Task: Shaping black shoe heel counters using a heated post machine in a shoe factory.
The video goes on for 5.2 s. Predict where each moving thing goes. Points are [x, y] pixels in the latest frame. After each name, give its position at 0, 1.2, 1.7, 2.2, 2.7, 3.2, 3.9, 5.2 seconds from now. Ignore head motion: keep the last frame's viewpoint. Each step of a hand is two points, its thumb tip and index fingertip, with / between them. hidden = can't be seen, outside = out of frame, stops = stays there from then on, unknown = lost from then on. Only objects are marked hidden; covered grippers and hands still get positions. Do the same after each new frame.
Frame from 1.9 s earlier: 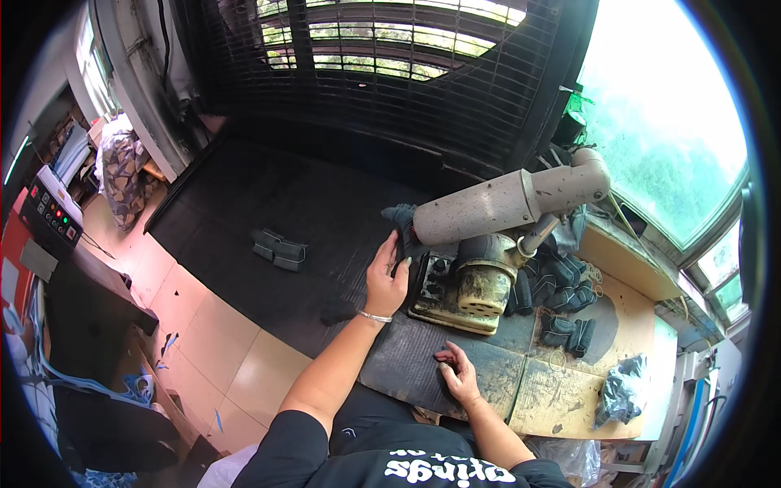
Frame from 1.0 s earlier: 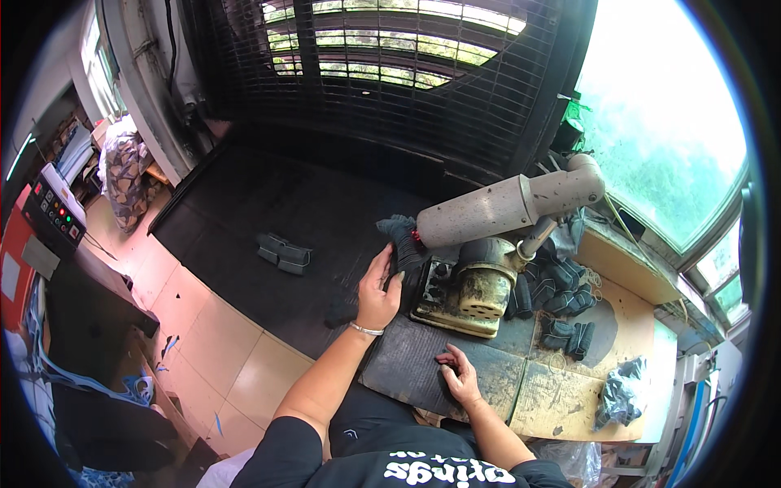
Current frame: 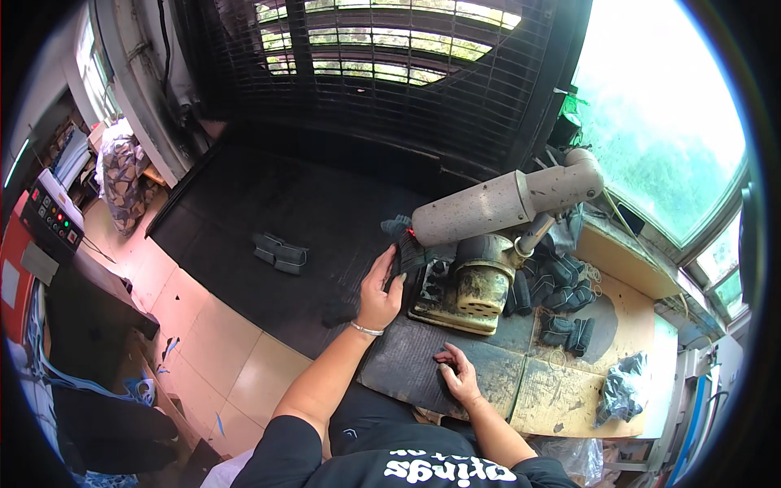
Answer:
stack of black fabric shoe pieces: [405, 244] [416, 262] [419, 257] [399, 253] [421, 261] [422, 260] [392, 258] [427, 347]
left hand: [402, 276]/[393, 248] [402, 289]/[396, 263] [404, 278]/[397, 250] [388, 279]/[379, 252] [403, 281]/[398, 254] [403, 284]/[398, 257] [384, 289]/[373, 259] [417, 365]/[415, 334]

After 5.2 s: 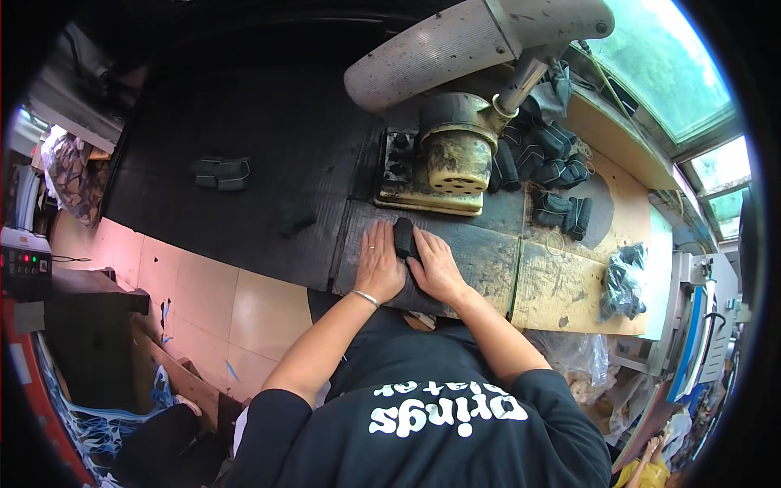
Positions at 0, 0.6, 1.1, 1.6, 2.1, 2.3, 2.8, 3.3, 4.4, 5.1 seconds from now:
stack of black fabric shoe pieces: [404, 238] [393, 238] [385, 223] [354, 165] [346, 103] [350, 98] [340, 100] [331, 105] [342, 110] [353, 120]
left hand: [397, 260]/[388, 224] [394, 258]/[374, 224] [389, 250]/[390, 234] [360, 188]/[355, 170] [362, 128]/[345, 105] [365, 123]/[347, 100] [353, 127]/[336, 104] [340, 132]/[323, 111] [350, 140]/[334, 114] [361, 140]/[344, 115]
right hand: [412, 261]/[418, 229] [407, 260]/[415, 222] [399, 250]/[402, 212] [407, 263]/[412, 234] [412, 267]/[408, 250] unknown

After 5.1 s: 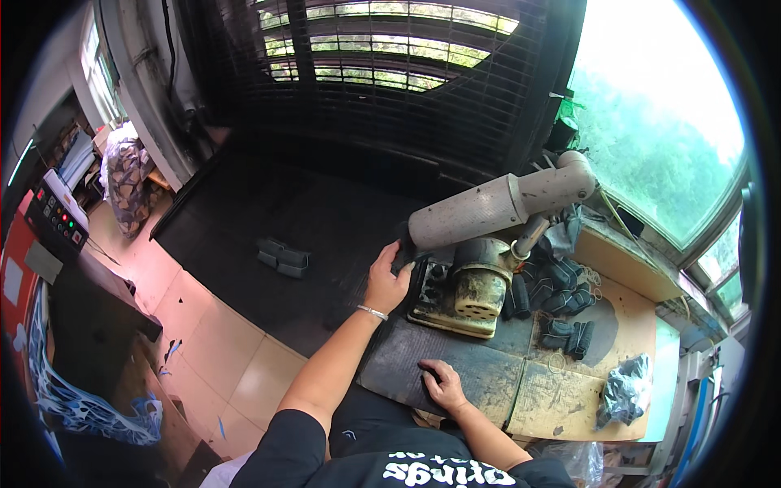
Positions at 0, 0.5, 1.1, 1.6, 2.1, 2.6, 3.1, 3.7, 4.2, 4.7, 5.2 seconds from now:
stack of black fabric shoe pieces: [405, 248] [406, 256] [405, 258] [418, 256] [408, 255] [406, 254] [399, 248] [400, 239] [400, 228] [387, 232] [393, 252]
left hand: [409, 265]/[399, 242] [407, 270]/[397, 248] [398, 275]/[389, 253] [413, 271]/[407, 247] [398, 275]/[391, 252] [398, 273]/[390, 249] [397, 271]/[388, 248] [401, 262]/[390, 240] [409, 252]/[398, 231] [391, 257]/[386, 238] [397, 278]/[394, 258]

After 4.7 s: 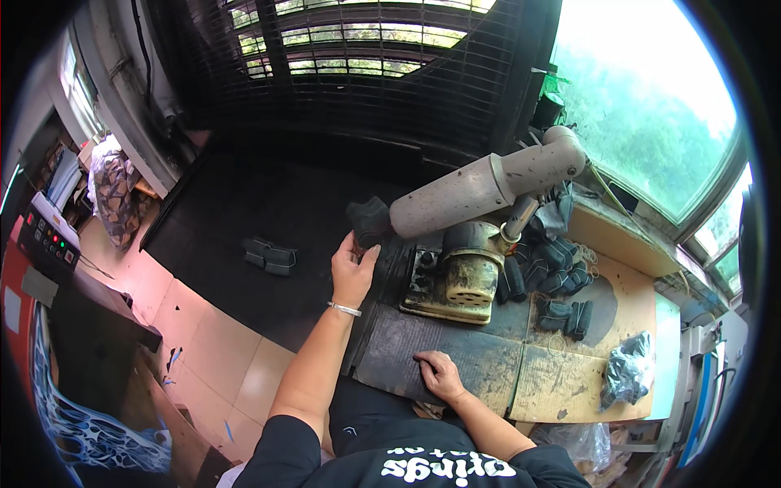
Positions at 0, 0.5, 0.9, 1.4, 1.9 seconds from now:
stack of black fabric shoe pieces: [370, 222] [378, 243] [389, 270] [419, 339] [414, 348]
left hand: [376, 248]/[370, 229] [383, 270]/[379, 249] [391, 293]/[391, 275] [415, 355]/[404, 326] [409, 362]/[406, 335]

